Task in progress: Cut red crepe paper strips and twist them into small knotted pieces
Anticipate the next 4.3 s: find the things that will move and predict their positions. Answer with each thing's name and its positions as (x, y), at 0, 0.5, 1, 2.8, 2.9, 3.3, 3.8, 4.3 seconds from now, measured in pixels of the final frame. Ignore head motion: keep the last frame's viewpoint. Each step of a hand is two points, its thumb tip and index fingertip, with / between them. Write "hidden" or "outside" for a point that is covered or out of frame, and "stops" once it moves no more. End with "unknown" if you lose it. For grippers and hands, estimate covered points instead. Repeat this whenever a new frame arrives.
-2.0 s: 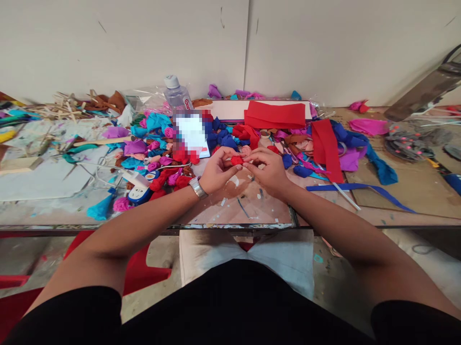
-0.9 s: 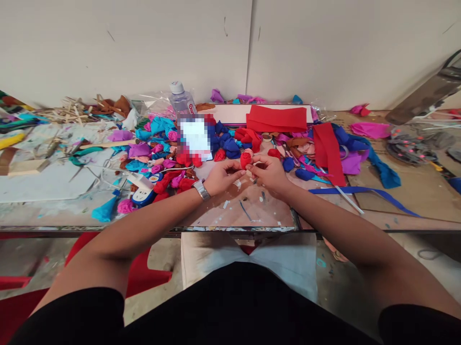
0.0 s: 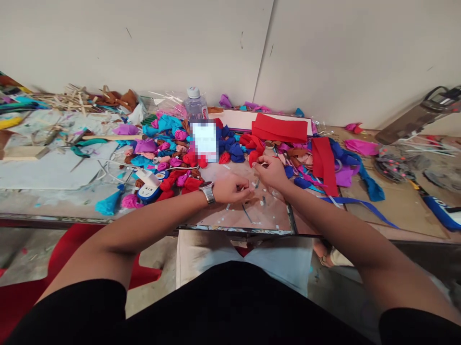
small red knotted crepe paper piece: (254, 158) (241, 153) (239, 155) hidden hidden hidden hidden hidden
white charging cable: (179, 169) (179, 169) (179, 169) hidden hidden hidden (158, 124) (152, 113)
left hand: (255, 190)/(242, 195) (256, 201)/(242, 203) (255, 200)/(241, 201) (196, 164)/(190, 164) (199, 164)/(190, 164) (199, 168)/(183, 168) (169, 119)/(165, 141) (140, 90)/(168, 98)
right hand: (253, 163)/(254, 166) (242, 159)/(243, 161) (241, 160)/(241, 162) (217, 129)/(212, 138) unknown

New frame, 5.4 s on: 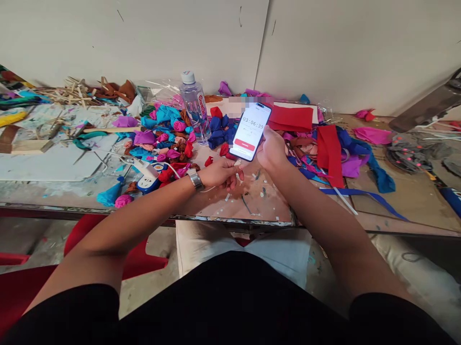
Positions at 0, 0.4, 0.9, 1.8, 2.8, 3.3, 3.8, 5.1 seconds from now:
smartphone: (251, 131) (250, 131) (251, 132) (247, 132) (207, 134) (202, 134) (202, 141) (208, 140)
white charging cable: (175, 172) (176, 173) (177, 172) (173, 173) (139, 168) hidden hidden hidden
left hand: (249, 166)/(241, 180) (243, 165)/(241, 177) (243, 165)/(241, 178) (246, 165)/(235, 178) (190, 155)/(190, 156) (179, 148)/(181, 148) (178, 149)/(179, 153) (185, 146)/(184, 146)
right hand: (262, 119)/(254, 126) (266, 120)/(256, 123) (266, 119)/(257, 124) (263, 122)/(257, 133) (222, 135)/(219, 135) (216, 151)/(209, 148) (222, 158)/(225, 156) (232, 142)/(229, 138)

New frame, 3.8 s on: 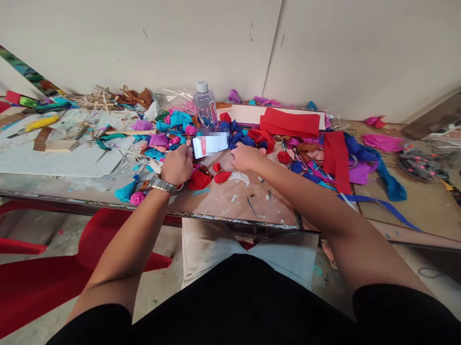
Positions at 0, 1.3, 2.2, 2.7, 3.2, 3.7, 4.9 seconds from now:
smartphone: (211, 145) (217, 144) (214, 145) (222, 145) (215, 145) stops
wide folded red crepe paper sheet: (290, 123) (290, 123) (290, 123) (290, 123) (290, 123) (290, 123) (271, 173)
right hand: (229, 161)/(233, 159) (240, 146)/(237, 142) (237, 148)/(233, 144) (250, 158)/(245, 158) (276, 164)/(268, 162) (280, 154)/(273, 154) (270, 194)/(266, 197)

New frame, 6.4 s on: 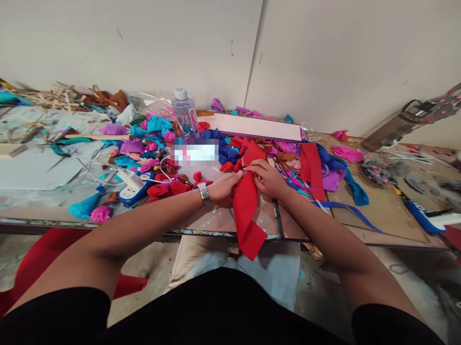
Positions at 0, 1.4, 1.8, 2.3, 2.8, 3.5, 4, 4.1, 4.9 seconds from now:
left hand: (246, 171)/(241, 187) (253, 179)/(251, 179) (252, 173)/(247, 180) (253, 181)/(249, 178) (245, 179)/(244, 168) (246, 182)/(239, 161) (251, 180)/(249, 177) (251, 180)/(245, 178) (251, 178)/(243, 180)
right hand: (255, 175)/(242, 170) (252, 173)/(247, 174) (253, 174)/(246, 174) (250, 176)/(245, 174) (257, 164)/(260, 154) (255, 168)/(257, 162) (251, 174)/(249, 172) (250, 175)/(247, 171) (246, 183)/(253, 182)

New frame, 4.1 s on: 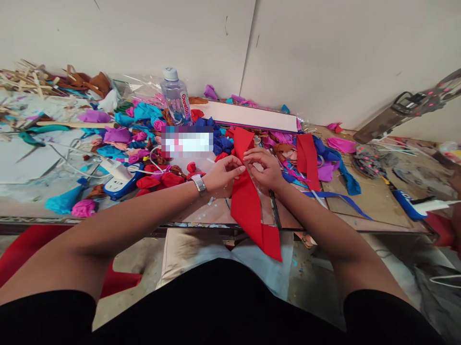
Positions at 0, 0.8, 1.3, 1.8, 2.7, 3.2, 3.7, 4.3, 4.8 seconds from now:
wide folded red crepe paper sheet: (246, 190) (245, 192) (248, 187) (250, 165) (255, 182) (251, 177) (250, 167) (250, 167) (253, 164)
left hand: (248, 169)/(242, 168) (248, 168)/(239, 170) (244, 162)/(236, 165) (229, 144)/(222, 151) (248, 178)/(253, 155) (242, 163)/(240, 169) (235, 163)/(232, 154) (236, 169)/(238, 151) (240, 169)/(239, 151)
right hand: (247, 165)/(244, 161) (243, 173)/(249, 172) (252, 163)/(255, 164) (267, 147)/(271, 147) (260, 154)/(251, 155) (265, 148)/(257, 142) (269, 144)/(274, 135) (270, 151)/(268, 139) (270, 145)/(273, 132)

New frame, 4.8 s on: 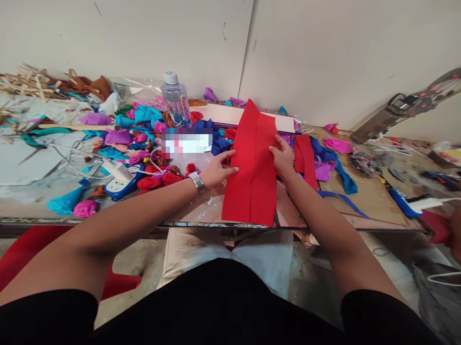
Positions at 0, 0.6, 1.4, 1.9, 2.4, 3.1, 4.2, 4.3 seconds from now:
wide folded red crepe paper sheet: (252, 165) (249, 160) (251, 154) (245, 147) (244, 147) (244, 146) (246, 148) (247, 148)
right hand: (269, 146)/(271, 134) (261, 154)/(261, 144) (271, 145)/(270, 136) (272, 152)/(272, 147) unknown

